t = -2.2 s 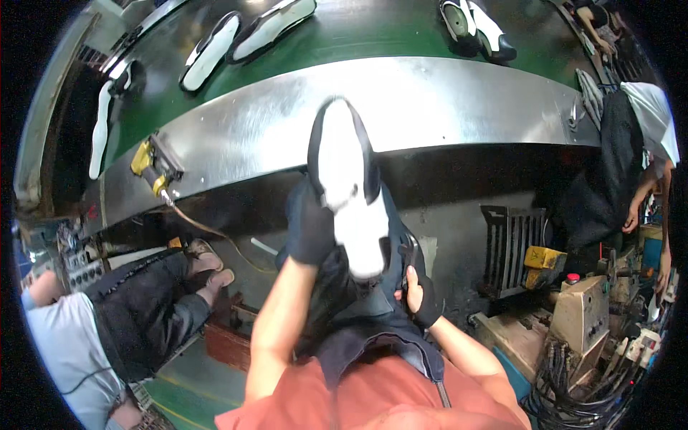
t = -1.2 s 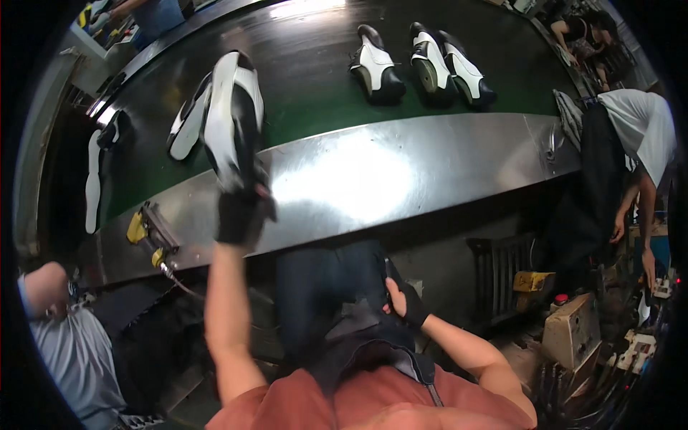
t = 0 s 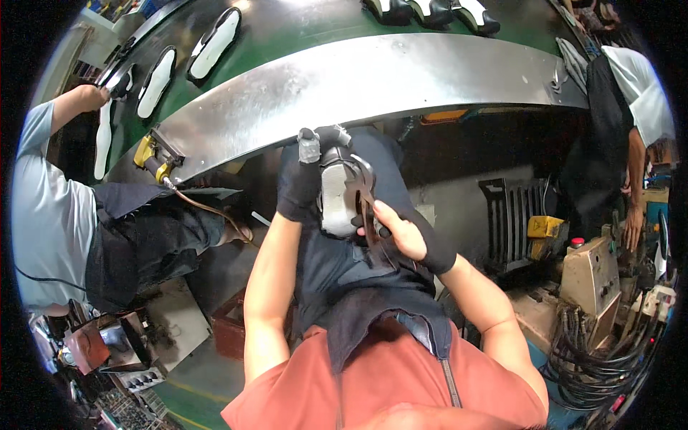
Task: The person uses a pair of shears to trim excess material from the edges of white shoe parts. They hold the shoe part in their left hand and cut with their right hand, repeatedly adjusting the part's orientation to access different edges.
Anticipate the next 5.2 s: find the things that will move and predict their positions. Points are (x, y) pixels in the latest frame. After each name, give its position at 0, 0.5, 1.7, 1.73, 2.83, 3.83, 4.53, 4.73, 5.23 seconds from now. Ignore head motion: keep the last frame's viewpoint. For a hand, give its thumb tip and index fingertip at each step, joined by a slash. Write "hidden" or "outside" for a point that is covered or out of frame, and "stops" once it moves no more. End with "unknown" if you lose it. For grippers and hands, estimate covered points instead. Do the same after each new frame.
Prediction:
metal lasting pliers (shears): (365, 210) (359, 189) (357, 176) (356, 177) hidden (358, 179) (357, 211) (361, 223) (355, 196)
black and white shoe: (342, 193) (343, 196) (343, 195) (342, 194) (356, 252) (350, 211) (355, 195) (350, 201) (347, 204)
left hand: (308, 131)/(339, 142) (326, 143)/(340, 143) (318, 139)/(341, 141) (318, 138)/(340, 139) (371, 301)/(322, 222) (325, 199)/(306, 177) (349, 220)/(329, 197) (349, 229)/(326, 202) (337, 201)/(314, 186)
right hand: (378, 207)/(361, 219) (366, 207)/(370, 225) (364, 191)/(367, 205) (362, 192)/(363, 201) (385, 304)/(371, 283) (365, 187)/(365, 216) (369, 225)/(374, 229) (367, 232)/(375, 240) (371, 211)/(392, 207)

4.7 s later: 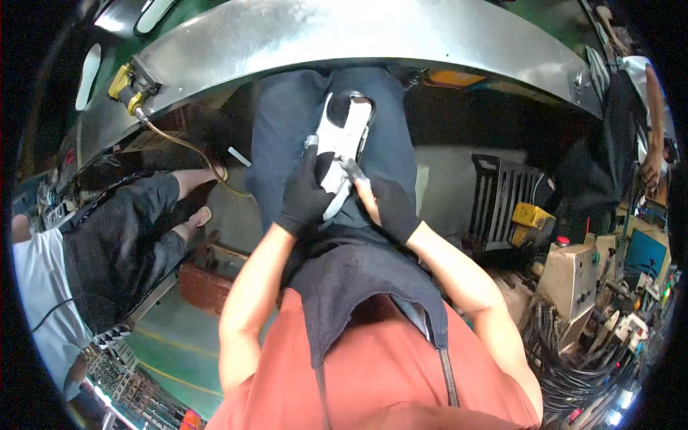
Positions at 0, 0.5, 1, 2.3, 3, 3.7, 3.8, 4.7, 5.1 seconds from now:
metal lasting pliers (shears): (353, 174) (355, 142) (381, 165) (375, 186) (364, 169) (419, 171) (455, 174) (369, 167) (354, 214)
black and white shoe: (342, 148) (338, 151) (354, 147) (365, 145) (363, 138) (348, 164) (304, 181) (353, 127) (337, 125)
left hand: (339, 178)/(317, 145) (330, 145)/(306, 125) (336, 182)/(342, 166) (360, 201)/(340, 165) (359, 183)/(346, 157) (318, 210)/(300, 166) (287, 188)/(267, 139) (350, 167)/(330, 135) (336, 155)/(309, 127)
right hand: (358, 185)/(365, 195) (372, 161)/(394, 161) (389, 175)/(395, 196) (390, 195)/(402, 191) (385, 186)/(392, 186) (427, 178)/(412, 191) (455, 177)/(440, 197) (385, 174)/(402, 161) (366, 209)/(384, 197)

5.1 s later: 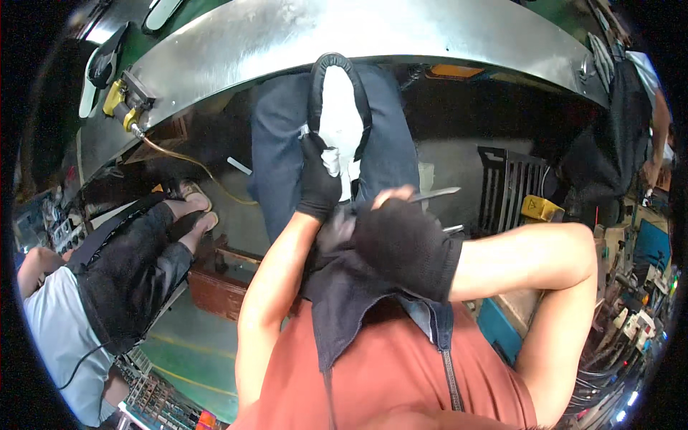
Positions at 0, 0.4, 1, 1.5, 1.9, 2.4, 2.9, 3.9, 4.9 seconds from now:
metal lasting pliers (shears): (360, 220) (380, 157) (405, 166) (385, 190) (403, 199) (395, 135) (397, 154) (390, 163) (386, 155)
black and white shoe: (339, 124) (359, 130) (363, 133) (363, 140) (356, 135) outside stops
black and white shoe: (161, 13) (161, 13) (161, 13) (161, 13) (161, 13) (161, 13) outside (322, 214) (324, 147)
left hand: (339, 156)/(310, 129) (328, 118)/(353, 125) (358, 134)/(337, 108) (370, 184)/(341, 118) (383, 140)/(338, 73) outside (214, 36)/(206, 21) (330, 96)/(361, 105) (343, 80)/(368, 91)
right hand: (372, 214)/(390, 201) (397, 167)/(399, 189) (419, 188)/(431, 176) (389, 216)/(403, 192) (410, 203)/(398, 217) (401, 135)/(399, 169) (403, 157)/(395, 184) (407, 161)/(377, 169) (397, 158)/(376, 160)

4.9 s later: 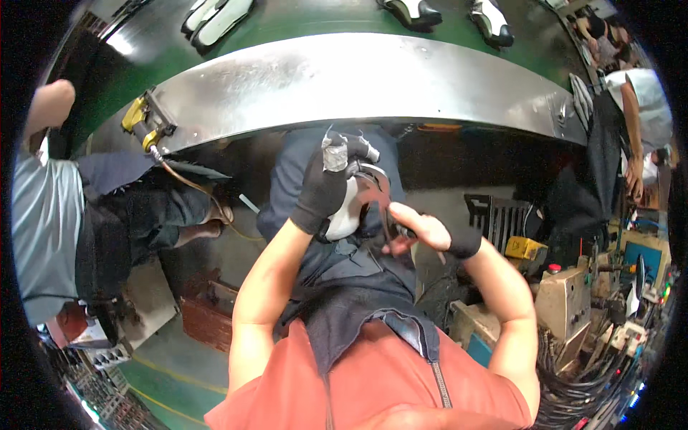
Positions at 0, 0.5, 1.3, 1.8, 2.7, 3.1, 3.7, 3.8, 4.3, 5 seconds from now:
metal lasting pliers (shears): (382, 204) (363, 185) (364, 188) (357, 195) hidden hidden (365, 185) (374, 182) (370, 220) (362, 229)
black and white shoe: (349, 199) (350, 189) (355, 192) (351, 194) (341, 258) (344, 254) (338, 221) (345, 218) (355, 200) (347, 198)
left hand: (352, 142)/(370, 152) (339, 126)/(363, 143) (334, 127)/(364, 146) (335, 141)/(360, 153) (311, 225)/(328, 205) (324, 218)/(337, 204) (333, 206)/(322, 186) (340, 223)/(327, 199) (358, 241)/(341, 205) (341, 206)/(328, 178)
right hand: (391, 207)/(372, 208) (373, 204)/(365, 227) (381, 195)/(365, 202) (366, 212)/(354, 216) (363, 311)/(359, 285) (366, 303)/(358, 276) (377, 184)/(362, 204) (384, 183)/(367, 199) (379, 234)/(383, 244) (367, 242)/(366, 249)

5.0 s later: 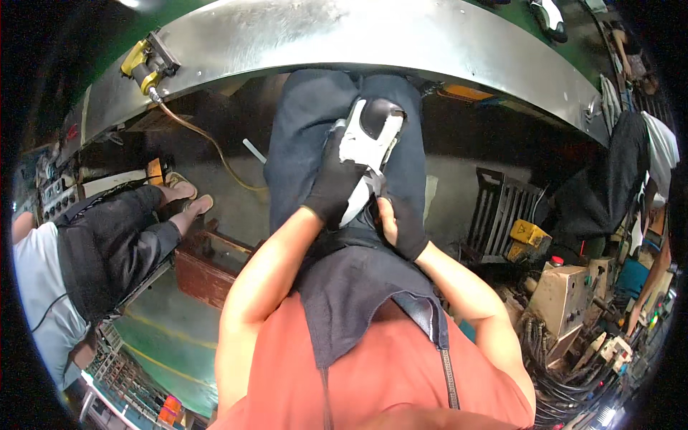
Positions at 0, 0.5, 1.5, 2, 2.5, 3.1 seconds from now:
metal lasting pliers (shears): (376, 188) (389, 177) (406, 189) (386, 202) (451, 206) (387, 171)
black and white shoe: (368, 150) (371, 156) (379, 146) (377, 151) (396, 143) (375, 132)
left hand: (357, 160)/(345, 128) (368, 188)/(343, 147) (367, 188)/(347, 167) (375, 213)/(345, 172) (385, 158)/(366, 129) (368, 189)/(347, 152)
right hand: (380, 202)/(377, 209) (403, 192)/(399, 192) (419, 215)/(428, 221) (399, 215)/(397, 212) (454, 219)/(442, 234) (397, 179)/(414, 167)

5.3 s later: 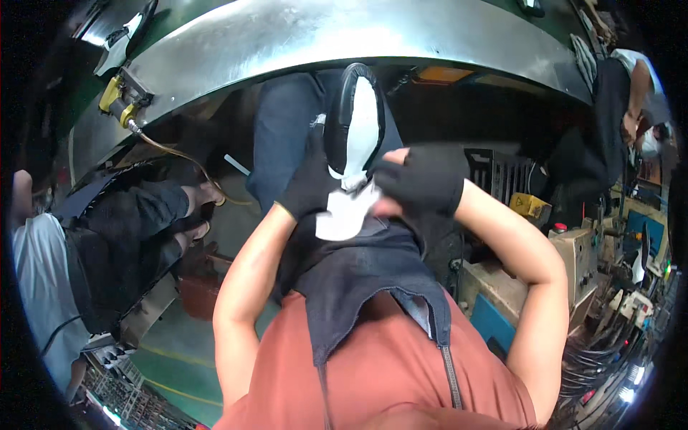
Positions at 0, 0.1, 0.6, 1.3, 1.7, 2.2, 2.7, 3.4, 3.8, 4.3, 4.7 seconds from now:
metal lasting pliers (shears): (371, 185) (392, 163) (391, 163) (383, 142) (401, 181) (357, 157) (370, 149) (349, 141) (351, 127) (353, 137) (334, 146)
black and white shoe: (353, 138) (346, 136) outside outside outside outside outside outside outside hidden hidden
black and white shoe: hidden hidden outside outside (259, 141) (346, 137) (341, 115) (336, 112) (345, 111) (354, 114) (345, 121)
left hand: (360, 183)/(329, 122) (357, 182)/(322, 120) (364, 3)/outside outside (190, 140)/(198, 123) (321, 65)/(351, 85) (318, 73)/(354, 85) (317, 78)/(338, 80) (330, 82)/(346, 77) (333, 77)/(354, 88) (334, 92)/(348, 96)
right hand: (374, 191)/(391, 178) (405, 179)/(413, 184) (394, 168)/(387, 196) (386, 145)/(386, 175) (403, 190)/(398, 210) (378, 171)/(348, 177) (391, 151)/(366, 177) (362, 162)/(350, 173) (362, 146)/(361, 172) (364, 147)/(356, 174) (339, 163)/(331, 159)

